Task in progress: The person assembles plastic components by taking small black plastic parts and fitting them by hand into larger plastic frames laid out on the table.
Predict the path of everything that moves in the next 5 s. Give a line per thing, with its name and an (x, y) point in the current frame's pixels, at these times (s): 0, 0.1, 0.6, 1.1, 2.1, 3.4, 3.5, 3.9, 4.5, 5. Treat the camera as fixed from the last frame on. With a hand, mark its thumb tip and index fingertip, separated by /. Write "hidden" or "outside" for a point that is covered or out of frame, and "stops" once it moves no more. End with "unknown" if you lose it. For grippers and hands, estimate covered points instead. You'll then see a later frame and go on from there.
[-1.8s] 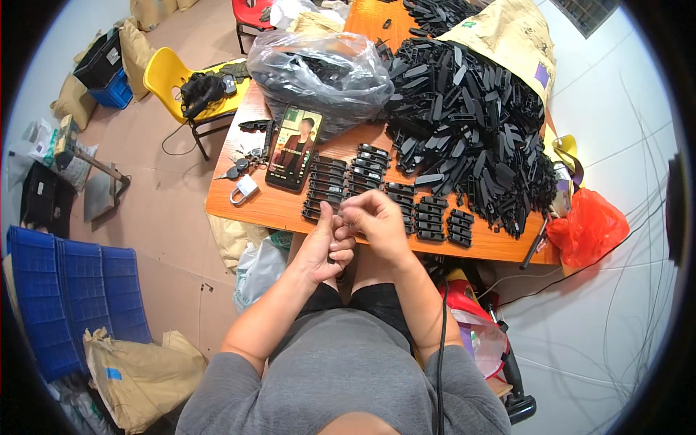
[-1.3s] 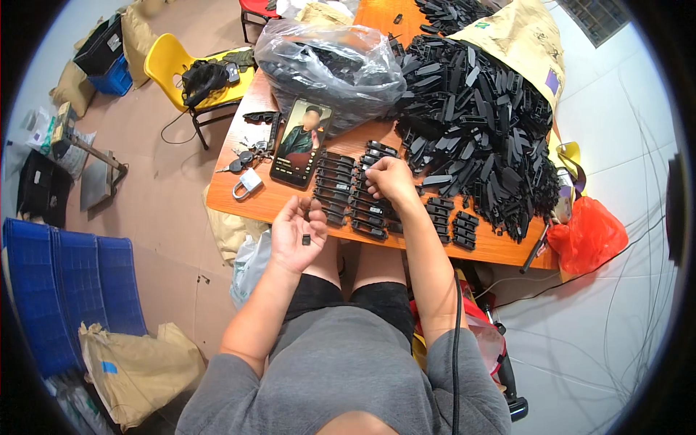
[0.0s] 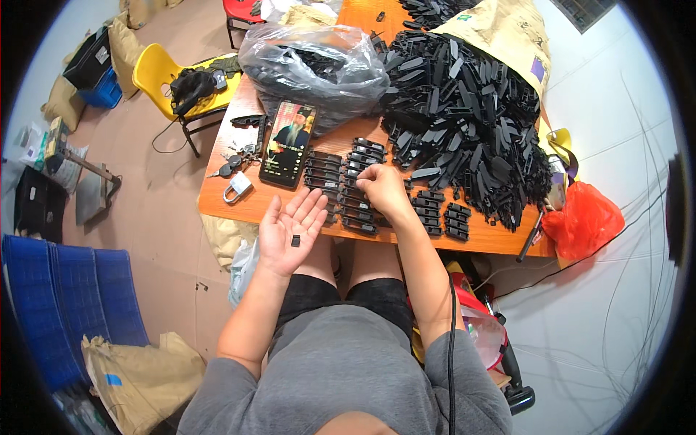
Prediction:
handful of small black plastic parts: hidden hidden hidden hidden hidden (323, 134) (324, 163) (316, 196) (295, 205) (294, 212)
small black plastic insert: (296, 240) (296, 239) (300, 233) (318, 228) (351, 192) (369, 161) (353, 156) (328, 177) (360, 197) (345, 199)
right hand: (359, 182)/(360, 181) (354, 181)/(356, 180) (333, 193)/(335, 188) (322, 228)/(320, 218) (358, 191)/(364, 193) (372, 162)/(370, 162) (359, 158)/(357, 155) (335, 181)/(336, 167) (361, 197)/(360, 193) (348, 199)/(353, 197)

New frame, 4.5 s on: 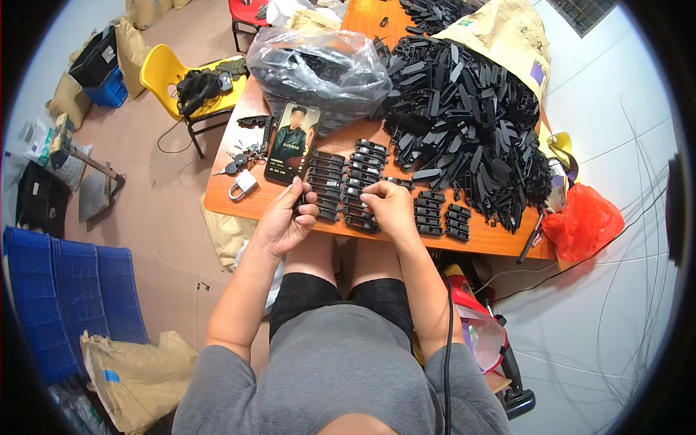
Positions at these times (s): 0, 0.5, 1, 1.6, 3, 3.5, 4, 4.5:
handful of small black plastic parts: (299, 203) (298, 210) (314, 221) (322, 229) (300, 220) (309, 223) (319, 236) (317, 229)
small black plastic insert: (362, 197) (348, 200) hidden hidden hidden hidden hidden hidden
left hand: (294, 179)/(305, 188) (289, 187)/(303, 196) (308, 188)/(328, 206) (317, 192)/(335, 208) (290, 196)/(307, 205) (297, 197)/(319, 207) (320, 208)/(333, 229) (322, 202)/(330, 220)
right hand: (363, 196)/(363, 194) (351, 199)/(355, 198) (322, 210)/(318, 201) (331, 214)/(335, 208) (354, 208)/(355, 209) (351, 204)/(354, 204) (331, 228)/(326, 220) (356, 212)/(355, 208)

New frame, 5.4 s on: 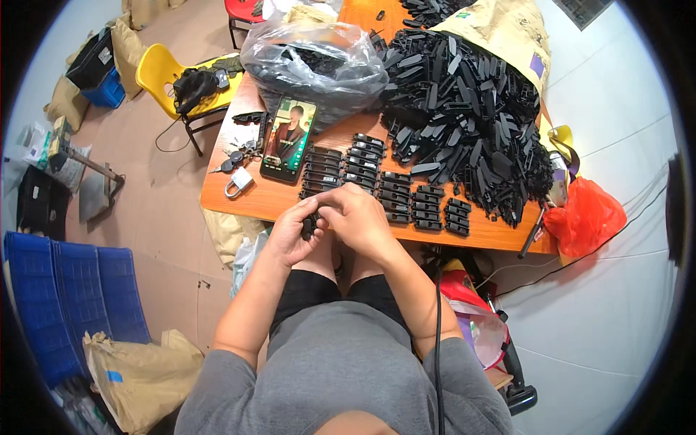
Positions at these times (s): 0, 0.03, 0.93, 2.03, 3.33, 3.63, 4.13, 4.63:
handful of small black plastic parts: (309, 226) (309, 225) (313, 226) (281, 207) (273, 211) (273, 209) (284, 204) (286, 202)
left hand: (311, 199)/(324, 195) (311, 199)/(324, 195) (313, 191)/(328, 196) (262, 182)/(286, 175) (252, 188)/(275, 179) (252, 187)/(275, 178) (260, 180)/(287, 169) (263, 178)/(289, 168)
right hand: (328, 208)/(325, 198) (327, 208)/(325, 198) (328, 190)/(329, 188) (322, 145)/(327, 139) (316, 155)/(319, 153) (319, 153)/(322, 150) (302, 200)/(299, 192) (310, 203)/(307, 197)

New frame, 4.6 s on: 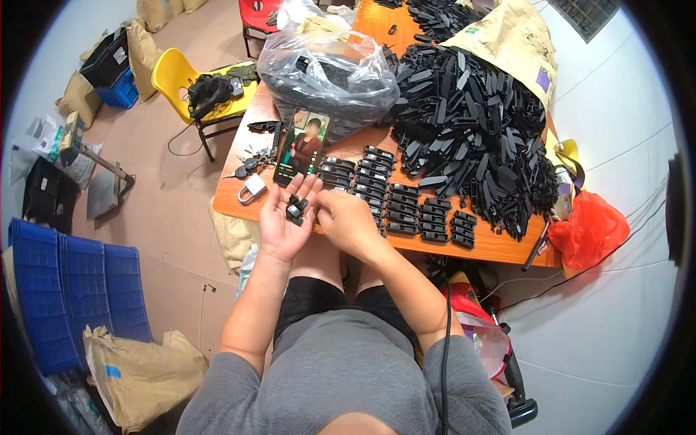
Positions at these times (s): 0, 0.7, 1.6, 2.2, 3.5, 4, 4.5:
handful of small black plastic parts: (296, 210) (272, 215) (278, 211) (286, 216) hidden (279, 220) (278, 220)
left hand: (275, 186)/(300, 177) (251, 194)/(271, 184) (256, 189)/(280, 178) (267, 189)/(291, 180) unknown
right hand: (320, 211)/(317, 205) (331, 176)/(329, 171) (310, 185)/(311, 182) (300, 199)/(302, 194) (329, 182)/(328, 181) (298, 204)/(298, 195) (329, 190)/(329, 190)

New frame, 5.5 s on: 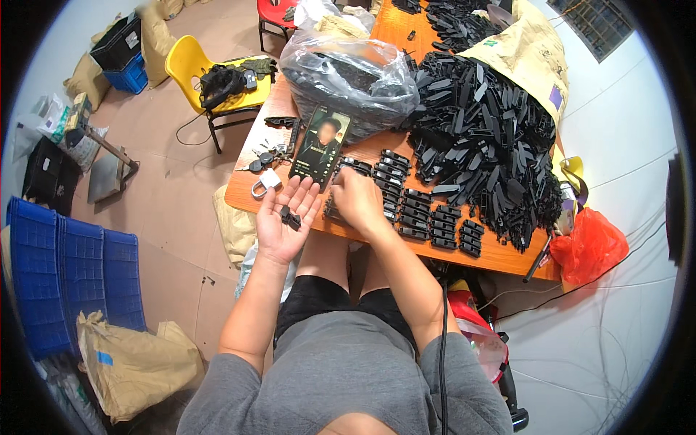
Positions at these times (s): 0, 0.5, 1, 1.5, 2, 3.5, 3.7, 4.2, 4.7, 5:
left hand: (272, 187)/(297, 177) (279, 188)/(316, 180) (280, 186)/(313, 180) (267, 192)/(290, 185) (261, 195)/(282, 189) (260, 191)/(283, 184) (257, 193)/(278, 186) (277, 185)/(284, 194) (332, 25)/(336, 34) (349, 20)/(355, 42)
right hand: (336, 187)/(341, 187) (300, 219)/(307, 209) (307, 214)/(306, 208) (345, 182)/(348, 179) (337, 198)/(338, 200) (336, 205)/(337, 205) (333, 212)/(334, 214) (338, 208)/(344, 205) (391, 320)/(392, 317) (426, 339)/(424, 341)

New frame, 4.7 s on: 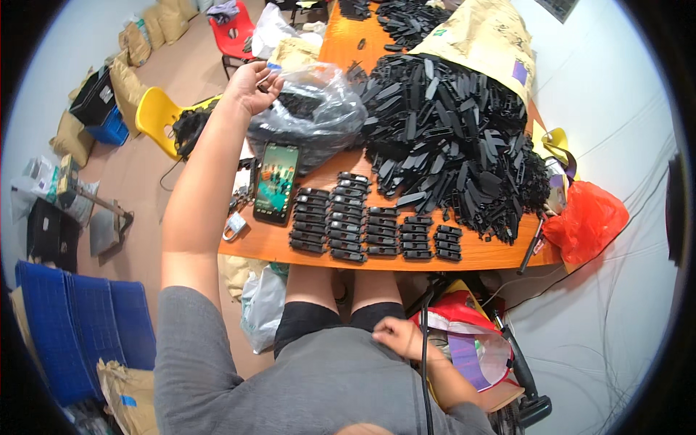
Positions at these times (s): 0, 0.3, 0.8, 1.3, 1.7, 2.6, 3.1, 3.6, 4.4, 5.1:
small mallet with black handle: (534, 243) (534, 243) (534, 242) (559, 267) (511, 285) (493, 251) (488, 254) (491, 259) (482, 284) (460, 247)
left hand: (264, 62)/(272, 69) (283, 50)/(297, 69) (250, 185)/(260, 188) (311, 209)/(319, 208) (427, 212)/(431, 212) (472, 223)/(469, 218) (473, 218)/(475, 208) (475, 224)/(478, 209) (479, 248)/(481, 229) (440, 206)/(441, 196)
right hand: (375, 336)/(378, 332) (420, 348)/(419, 350) (524, 248)/(534, 247) (548, 269)/(546, 260) (510, 258)/(495, 263) (452, 235)/(461, 242) (457, 238)/(464, 237) (455, 248)/(464, 248) (453, 272)/(459, 274) (420, 227)/(434, 230)

